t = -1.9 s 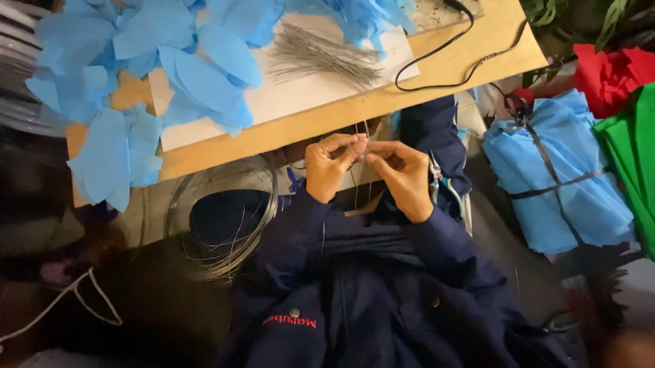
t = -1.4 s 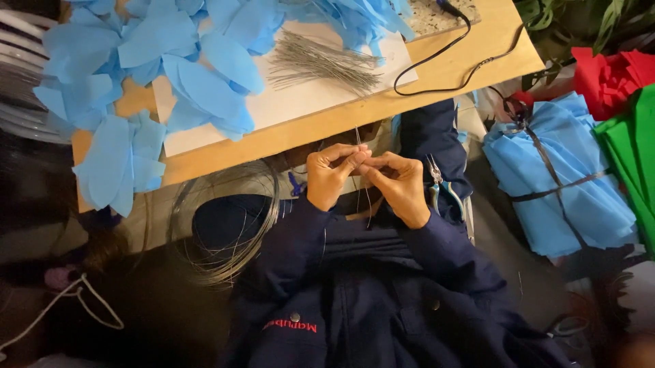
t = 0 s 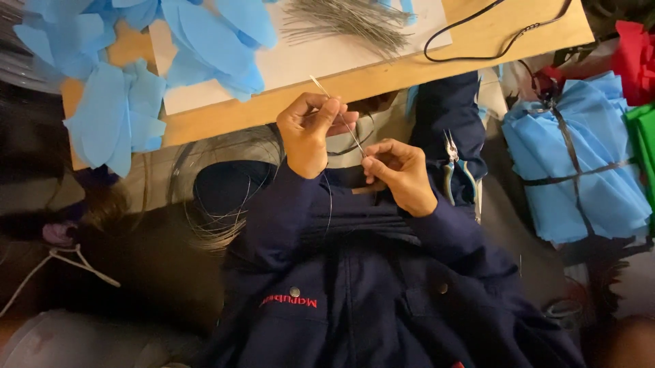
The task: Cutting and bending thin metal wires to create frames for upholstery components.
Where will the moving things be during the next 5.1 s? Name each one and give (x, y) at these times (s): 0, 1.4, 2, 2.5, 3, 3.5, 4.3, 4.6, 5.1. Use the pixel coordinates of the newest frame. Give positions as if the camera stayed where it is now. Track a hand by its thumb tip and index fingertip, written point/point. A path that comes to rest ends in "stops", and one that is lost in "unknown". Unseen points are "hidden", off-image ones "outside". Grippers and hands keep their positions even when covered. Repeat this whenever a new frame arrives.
needle-nose pliers: (453, 166) (453, 166) (453, 166) (453, 166) hidden hidden (480, 167) (387, 201) (381, 170)
short thin wire pieces: (338, 112) (335, 135) (339, 153) (345, 158) (346, 155) (340, 158) (322, 165) (319, 168) (324, 175)
long thin wire strand: (361, 151) (391, 125) (390, 146) (389, 154) (388, 150) (387, 148) (392, 154) (388, 152) (396, 163)
left hand: (333, 101)/(335, 104) (348, 125)/(355, 131) (348, 143)/(353, 148) (364, 148)/(364, 157) (361, 144)/(363, 153) (361, 145)/(364, 152) (324, 158)/(327, 161) (322, 161)/(327, 165) (329, 167)/(334, 171)
right hand: (365, 160)/(367, 154) (410, 125)/(405, 122) (410, 132)/(396, 133) (397, 150)/(401, 148) (395, 147)/(402, 145) (394, 147)/(401, 132) (453, 186)/(471, 195) (388, 233)/(372, 218) (374, 208)/(373, 199)

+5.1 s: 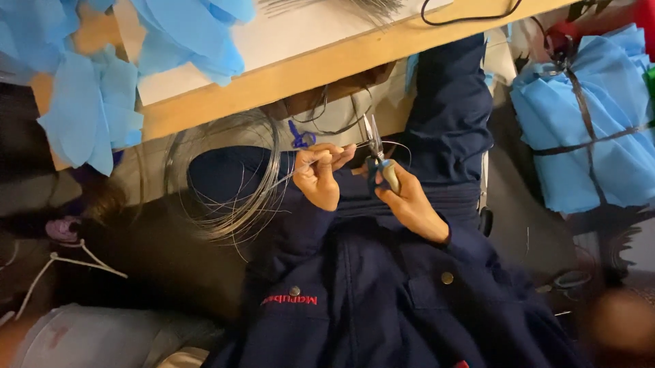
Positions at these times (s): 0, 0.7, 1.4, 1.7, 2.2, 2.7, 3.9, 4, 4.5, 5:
needle-nose pliers: (378, 158) (380, 159) (379, 161) (382, 161) (384, 161) (385, 159) (381, 187) (376, 191) (395, 203) (460, 136)
short thin wire pieces: (319, 160) (323, 161) (320, 174) (320, 170) (321, 170) (320, 169) (353, 135) (394, 144) (399, 144) (394, 151)
long thin wire strand: (397, 144) (400, 146) (400, 144) (402, 146) (403, 146) (404, 144) (393, 161) (387, 161) stops
left hand: (325, 152)/(330, 155) (326, 153)/(329, 157) (336, 159)/(340, 163) (329, 159)/(334, 161) (332, 160)/(336, 163) (330, 160)/(332, 161) (359, 130)/(363, 133) (386, 134)/(394, 138) (397, 139)/(402, 144) (406, 159)/(407, 163)
right hand: (375, 192)/(374, 183) (375, 188)/(374, 180) (376, 187)/(378, 184) (377, 191)/(378, 183) (377, 188)/(378, 183) (376, 180)/(395, 165) (371, 209)/(372, 207) (369, 212)/(369, 206) (401, 221)/(392, 212) (437, 165)/(464, 155)

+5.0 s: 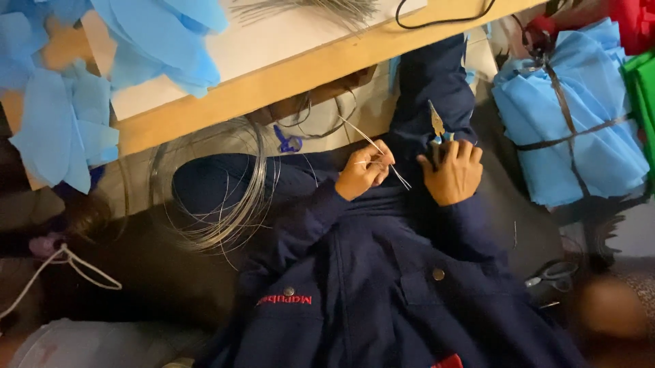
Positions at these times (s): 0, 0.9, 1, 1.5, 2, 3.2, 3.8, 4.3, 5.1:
needle-nose pliers: (440, 133) (430, 152) stops
short thin wire pieces: (377, 150) (376, 44) (348, 5) hidden hidden hidden hidden hidden hidden
short thin wire pieces: hidden hidden hidden hidden hidden (404, 90) (388, 111) (407, 94) (366, 92)
long thin wire strand: (368, 163) (350, 135) (352, 132) (353, 134) (346, 128) (368, 149) (368, 158) (379, 144) (361, 147)
left hand: (389, 157)/(390, 162) (360, 147)/(371, 144) (365, 148)/(375, 143) (372, 153)/(378, 155) (362, 148)/(372, 149) (360, 149)/(372, 148) (373, 179)/(383, 188) (370, 160)/(377, 154) (357, 125)/(361, 120)
right hand: (420, 162)/(446, 152) (396, 78)/(402, 76) (371, 9)/(376, 14) outside (325, 24)/(320, 24) (379, 113)/(373, 116) (381, 144)/(379, 141) (384, 123)/(385, 117) (372, 103)/(367, 77)

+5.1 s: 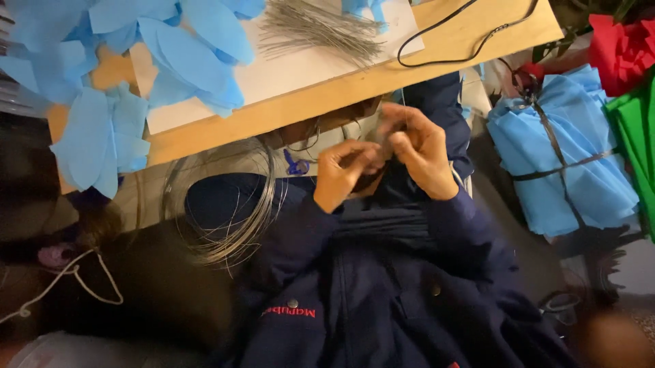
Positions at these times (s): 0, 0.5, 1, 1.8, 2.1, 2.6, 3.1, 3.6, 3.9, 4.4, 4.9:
short thin wire pieces: (382, 124) (359, 122) (361, 134) (364, 141) (365, 141) (365, 141) (351, 140) (349, 142) (327, 122) (314, 121) (331, 109)
long thin wire strand: (377, 173) (366, 174) (364, 181) (363, 180) (363, 179) (365, 180) (360, 157) (358, 157) (346, 151) (330, 155) (354, 140)
left hand: (373, 153)/(376, 148) (359, 133)/(357, 125) (362, 139)/(361, 136) (363, 149)/(361, 143) (363, 150)/(363, 145) (361, 149)/(364, 144) (360, 141)/(357, 134) (356, 139)/(353, 136) (332, 120)/(330, 119) (316, 115)/(313, 113) (351, 118)/(348, 113)
right hand: (390, 132)/(385, 111) (367, 146)/(366, 141) (358, 152)/(361, 148) (361, 157)/(360, 156) (361, 158)/(361, 160) (362, 160)/(362, 164) (358, 159)/(358, 163) (349, 160)/(350, 165) (345, 170)/(346, 171) (335, 173)/(337, 169) (365, 146)/(365, 145)

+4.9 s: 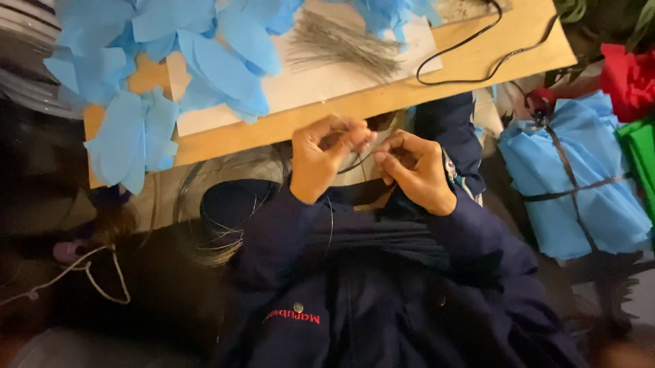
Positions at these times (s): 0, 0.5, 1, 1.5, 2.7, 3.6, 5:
needle-nose pliers: (454, 176) (454, 176) (454, 176) (454, 176) (390, 204) (389, 189) (395, 192)
short thin wire pieces: (348, 121) (323, 120) (341, 149) (347, 168) (325, 177) (334, 185) (338, 192)
long thin wire strand: (368, 151) (373, 144) (380, 163) (383, 170) (390, 168) (399, 178) (405, 181)
left hand: (367, 130)/(364, 125) (341, 118)/(343, 129) (341, 143)/(344, 148) (376, 168)/(373, 170) (354, 166)/(354, 172) (364, 176)/(363, 181) (371, 181)/(371, 185)
right hand: (379, 158)/(379, 156) (374, 167)/(386, 142) (405, 165)/(395, 163) (387, 169)/(389, 170) (388, 233)/(388, 227) (383, 209)/(382, 203) (372, 206)/(378, 206)

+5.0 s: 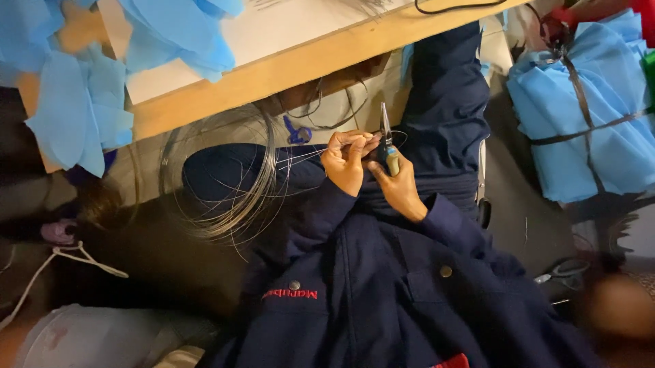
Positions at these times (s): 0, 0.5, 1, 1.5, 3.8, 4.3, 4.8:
needle-nose pliers: (389, 147) (389, 147) (408, 156) (391, 180) hidden (449, 128) (449, 128)
short thin wire pieces: (325, 150) (331, 157) (319, 135) (368, 130) hidden hidden hidden
long thin wire strand: (400, 134) (398, 134) hidden hidden (368, 134) (369, 130) hidden
left hand: (362, 136)/(362, 141) (366, 135)/(370, 140) (356, 134)/(355, 140) (398, 143)/(396, 147) (376, 140)/(390, 148) (384, 144)/(394, 142) (383, 153)/(384, 155)
right hand: (364, 163)/(371, 163) (372, 161)/(378, 171) (391, 163)/(395, 166) (391, 204)/(396, 189) unknown

